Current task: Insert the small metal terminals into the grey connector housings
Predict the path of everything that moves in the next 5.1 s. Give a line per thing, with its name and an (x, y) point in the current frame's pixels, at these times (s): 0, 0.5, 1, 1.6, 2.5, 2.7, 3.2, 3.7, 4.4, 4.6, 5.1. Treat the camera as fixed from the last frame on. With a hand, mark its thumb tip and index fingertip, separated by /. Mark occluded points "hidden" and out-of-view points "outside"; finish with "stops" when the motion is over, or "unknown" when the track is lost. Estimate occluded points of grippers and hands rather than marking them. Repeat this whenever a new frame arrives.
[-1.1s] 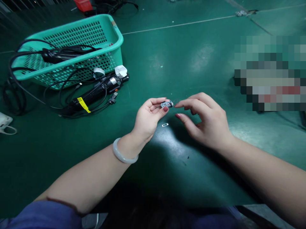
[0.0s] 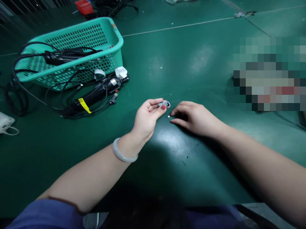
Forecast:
grey connector housing: (164, 104) (165, 105) (170, 110) (160, 104) (115, 122) (143, 111) (159, 112) (161, 109) (164, 111) (163, 110) (169, 113)
rectangular metal frame terminal: (170, 118) (172, 114) (174, 110) hidden hidden hidden hidden (177, 116) stops
small metal terminal: hidden hidden hidden hidden hidden hidden (171, 124) (171, 124) (171, 124) (169, 124) (177, 111)
left hand: (167, 105)/(162, 101) (169, 108)/(162, 99) (175, 114)/(170, 104) (159, 103)/(161, 97) (119, 122)/(119, 119) (147, 111)/(148, 109) (160, 108)/(160, 105) (164, 110)/(164, 102) (166, 111)/(167, 104) (166, 111)/(166, 104) (174, 118)/(173, 105)
right hand: (173, 119)/(172, 116) (180, 109)/(176, 114) (180, 105)/(175, 111) (179, 103)/(174, 103) (179, 104)/(173, 98) (177, 104)/(172, 99) (176, 115)/(169, 113) (183, 114)/(179, 115) (180, 114)/(176, 118) (171, 125)/(167, 124) (179, 106)/(179, 106)

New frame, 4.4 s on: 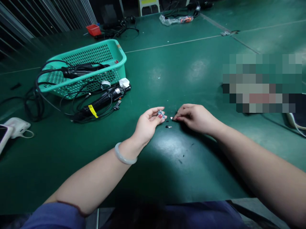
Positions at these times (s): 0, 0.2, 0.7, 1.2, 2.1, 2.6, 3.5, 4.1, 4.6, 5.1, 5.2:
small metal terminal: (169, 127) (167, 126) (172, 114) hidden hidden hidden (176, 113) hidden hidden hidden hidden
left hand: (164, 115)/(164, 109) (164, 115)/(163, 109) (170, 121)/(169, 110) (171, 122)/(168, 111) (173, 125)/(169, 112) (164, 115)/(163, 110) (171, 122)/(167, 113) (173, 122)/(167, 114) (159, 109)/(160, 106) (167, 117)/(166, 109) (167, 118)/(166, 109)
right hand: (176, 118)/(173, 121) (168, 127)/(165, 127) (173, 110)/(174, 110) (169, 116)/(170, 116) (168, 117)/(170, 116) (180, 117)/(179, 118) (180, 112)/(178, 116) (170, 119)/(166, 118) (174, 119)/(170, 119) (172, 117)/(171, 119) (173, 116)/(171, 119)

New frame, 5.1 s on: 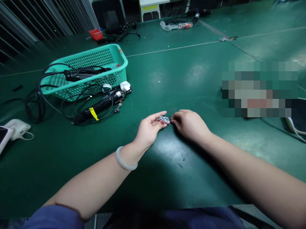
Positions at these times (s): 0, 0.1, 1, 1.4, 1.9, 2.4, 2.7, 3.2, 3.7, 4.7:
left hand: (167, 121)/(167, 112) (167, 122)/(167, 113) (173, 126)/(166, 118) (170, 122)/(163, 116) (173, 126)/(165, 117) (177, 129)/(166, 121) (176, 129)/(166, 120) (173, 126)/(165, 119) (165, 117)/(161, 113) (166, 119)/(160, 114)
right hand: (172, 120)/(171, 122) (173, 119)/(172, 122) (173, 121)/(166, 118) (173, 121)/(164, 114) (171, 120)/(171, 121) (174, 120)/(176, 124) (172, 120)/(173, 124) (173, 122)/(165, 122) (176, 123)/(174, 124) (169, 122)/(168, 124)

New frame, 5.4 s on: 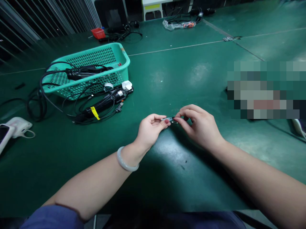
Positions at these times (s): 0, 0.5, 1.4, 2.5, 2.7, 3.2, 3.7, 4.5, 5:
grey connector housing: (168, 120) (167, 120) (168, 121) (164, 117) (164, 117) (168, 120) (168, 122) (119, 130) (124, 128)
rectangular metal frame terminal: (175, 123) hidden hidden (173, 122) (174, 122) (176, 117) (172, 122) hidden hidden
left hand: (171, 119)/(166, 118) (173, 123)/(166, 117) (174, 126)/(167, 119) (166, 118)/(161, 115) (167, 119)/(161, 115) (171, 124)/(166, 116) (175, 127)/(169, 118) (120, 126)/(120, 122) (131, 128)/(132, 125)

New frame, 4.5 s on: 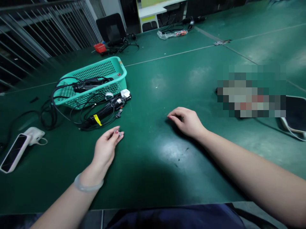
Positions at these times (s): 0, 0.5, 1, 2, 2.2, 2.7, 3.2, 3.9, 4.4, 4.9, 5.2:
grey connector housing: (119, 134) (123, 132) (150, 118) (159, 120) (162, 121) (162, 123) (162, 125) (164, 125) (163, 126) (154, 120) (156, 120)
left hand: (120, 130)/(119, 127) (129, 131)/(131, 129) (153, 116)/(153, 113) (162, 119)/(162, 115) (166, 124)/(164, 114) (167, 127)/(167, 116) (166, 127)/(166, 116) (168, 130)/(167, 117) (168, 129)/(167, 118) (156, 120)/(156, 114) (158, 120)/(155, 117)
right hand: (170, 116)/(168, 119) (169, 117)/(167, 119) (168, 125)/(163, 125) (169, 120)/(168, 119) (167, 119)/(169, 117) (165, 123)/(165, 124) (167, 123)/(170, 127) (168, 121)/(169, 125) (166, 122)/(167, 126) (168, 132)/(168, 129) (169, 127)/(168, 130)

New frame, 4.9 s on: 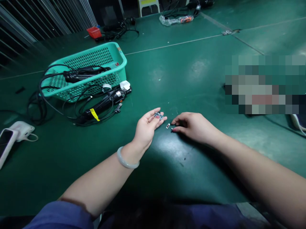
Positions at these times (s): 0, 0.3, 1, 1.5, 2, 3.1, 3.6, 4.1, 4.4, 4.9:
grey connector housing: (158, 116) (160, 116) (168, 123) (161, 114) (163, 118) (171, 127) (170, 125) (164, 117) (165, 120) (165, 121)
small metal terminal: (172, 129) (172, 127) (171, 121) hidden hidden hidden hidden hidden hidden hidden
left hand: (160, 116)/(160, 109) (163, 116)/(159, 112) (177, 130)/(166, 121) (161, 116)/(159, 113) (169, 120)/(162, 116) (168, 127)/(178, 125) (169, 127)/(176, 123) (169, 120)/(162, 113) (172, 125)/(166, 117) (171, 125)/(166, 118)
right hand: (173, 129)/(172, 125) (175, 124)/(173, 127) (173, 120)/(172, 123) (175, 119)/(170, 116) (178, 122)/(164, 116) (172, 127)/(167, 122) (175, 124)/(167, 120) (172, 120)/(170, 120) (173, 121)/(170, 122) (175, 120)/(173, 122)

